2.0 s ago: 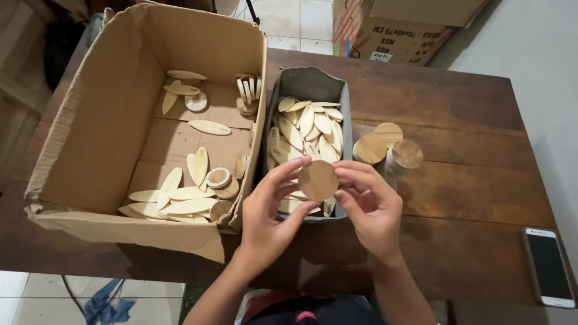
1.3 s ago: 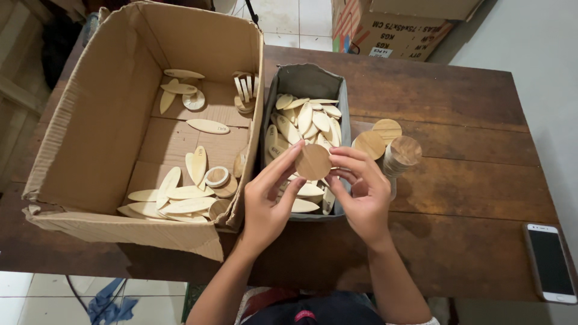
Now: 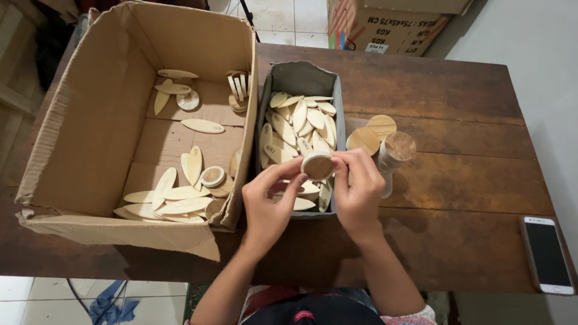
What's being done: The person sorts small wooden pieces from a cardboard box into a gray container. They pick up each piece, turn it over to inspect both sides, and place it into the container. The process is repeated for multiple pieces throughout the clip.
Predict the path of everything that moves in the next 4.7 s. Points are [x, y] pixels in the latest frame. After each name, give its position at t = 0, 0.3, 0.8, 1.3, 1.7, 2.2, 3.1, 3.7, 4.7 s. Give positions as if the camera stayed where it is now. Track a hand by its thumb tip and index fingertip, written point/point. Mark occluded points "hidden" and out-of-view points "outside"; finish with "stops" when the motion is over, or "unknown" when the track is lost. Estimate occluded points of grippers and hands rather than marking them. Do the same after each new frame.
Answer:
wooden disc with white rim: [318, 165] [315, 167] [315, 165] [314, 161] [314, 159] [314, 159] [318, 167] [317, 165] [314, 178]
left hand: [305, 174]/[302, 157] [303, 175]/[300, 159] [300, 170]/[299, 158] [299, 169]/[292, 149] [299, 170]/[296, 149] [300, 171]/[297, 150] [304, 172]/[306, 163] [302, 170]/[300, 158] [302, 179]/[299, 163]
right hand: [337, 155]/[331, 159] [333, 157]/[325, 163] [332, 167]/[332, 159] [320, 181]/[331, 152] [320, 176]/[332, 149] [320, 176]/[332, 150] [330, 168]/[328, 157] [335, 165]/[332, 152] [309, 195]/[323, 166]

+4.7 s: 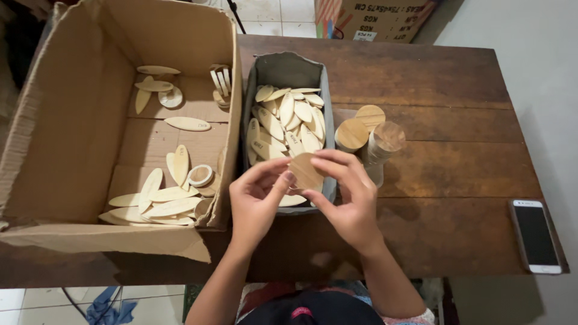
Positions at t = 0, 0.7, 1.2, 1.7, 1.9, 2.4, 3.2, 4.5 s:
wooden disc with white rim: [305, 172] [350, 167] stops
wooden disc with white rim: [201, 175] [201, 175] [201, 175] [201, 175] [198, 175] [224, 172] [297, 165] [300, 158]
left hand: [292, 174]/[289, 158] [295, 190]/[297, 173] [272, 229]/[279, 221] [193, 124]/[208, 127] [206, 175]/[215, 155] [204, 179]/[196, 160] [304, 186]/[283, 147] [302, 177]/[283, 141]
right hand: [300, 190]/[313, 160] [346, 181]/[363, 172] [347, 180]/[359, 168] [361, 179]/[361, 175] [366, 175]/[371, 172] [364, 175]/[367, 173] [317, 163]/[312, 149] [320, 160]/[313, 147]

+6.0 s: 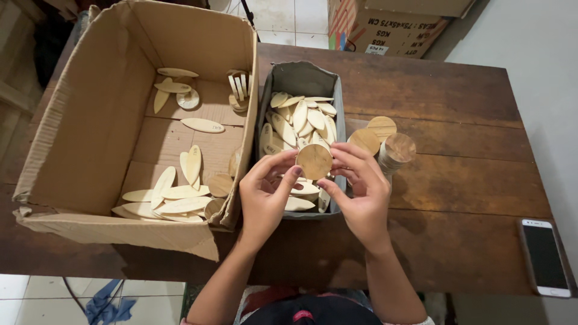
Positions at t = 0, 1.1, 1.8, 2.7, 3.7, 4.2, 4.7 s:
wooden disc with white rim: [313, 162] [316, 164] [379, 180] [364, 171] stops
wooden disc with white taped back: [188, 98] [188, 98] [188, 98] [188, 98] [207, 120] [232, 148] [316, 173]
left hand: [299, 167]/[295, 149] [302, 169]/[298, 153] [290, 216]/[298, 212] [222, 253]/[228, 253] [202, 100]/[203, 104] [234, 166]/[228, 112] [315, 193]/[301, 155]
right hand: [319, 179]/[334, 149] [331, 167]/[333, 149] [395, 191]/[394, 186] [377, 190]/[369, 181] [361, 183]/[360, 176] [335, 187]/[333, 177] [320, 193]/[330, 152]

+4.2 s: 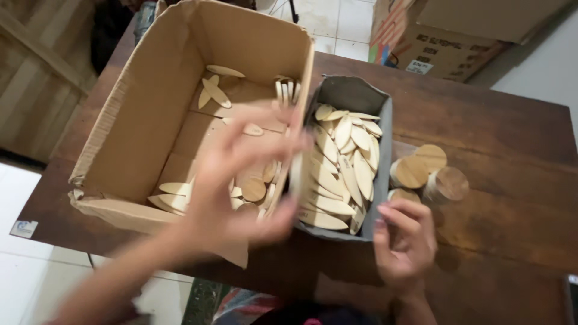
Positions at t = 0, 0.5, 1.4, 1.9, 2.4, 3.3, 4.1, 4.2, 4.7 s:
wooden disc with white taped back: [299, 176] [366, 203] [358, 190] [356, 188] [362, 194] stops
left hand: [297, 194]/[306, 143] [361, 223]/[354, 183] [352, 207]/[343, 173] [350, 202]/[342, 169] [351, 204]/[347, 174] [347, 196]/[345, 179] [349, 199]/[354, 186] [349, 198]/[355, 187] [348, 196]/[347, 181]
right hand: [382, 219]/[382, 209] [369, 226]/[386, 184] [365, 208]/[381, 182] [365, 207]/[381, 180] [379, 203]/[381, 195] [386, 202]/[386, 186] [381, 200]/[384, 191] [380, 200]/[385, 190] [376, 202]/[388, 180]

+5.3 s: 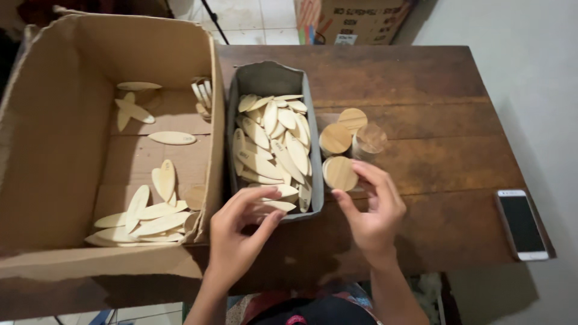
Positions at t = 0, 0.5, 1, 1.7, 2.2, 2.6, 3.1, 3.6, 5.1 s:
wooden disc with white rim: [147, 97] [147, 97] [147, 97] hidden hidden [167, 104] [253, 192] [262, 162] [258, 159]
left hand: [281, 212]/[278, 194] [277, 222]/[279, 208] [279, 234]/[284, 230] [128, 66]/[137, 63] [145, 113]/[148, 103] [171, 125]/[160, 99] [268, 210]/[244, 172] [267, 178]/[246, 145] [264, 172]/[240, 137]
right hand: [336, 189]/[354, 166] [337, 181]/[356, 170] [328, 181]/[353, 168] [331, 187]/[344, 177] [334, 182]/[341, 177] [327, 187]/[333, 180] [295, 199]/[290, 171] [286, 174]/[287, 149] [292, 168]/[302, 141]

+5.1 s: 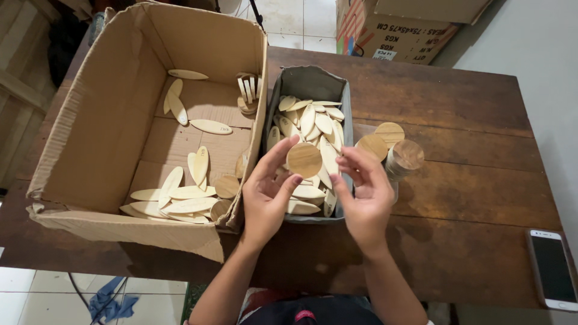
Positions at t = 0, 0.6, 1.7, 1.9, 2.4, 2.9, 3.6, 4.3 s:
wooden disc with white rim: [304, 160] [313, 167] [322, 165] [322, 163] [320, 162] [320, 163] [321, 169] [329, 181]
left hand: [305, 174]/[288, 137] [311, 181]/[301, 147] [308, 172]/[303, 152] [307, 170]/[305, 153] [307, 175]/[302, 150] [307, 175]/[303, 151] [306, 175]/[310, 162] [309, 184]/[303, 167]
right hand: [331, 174]/[345, 149] [326, 173]/[326, 163] [325, 180]/[340, 152] [325, 178]/[340, 151] [323, 176]/[339, 149] [329, 175]/[337, 158] [338, 169]/[336, 161] [318, 199]/[334, 166]

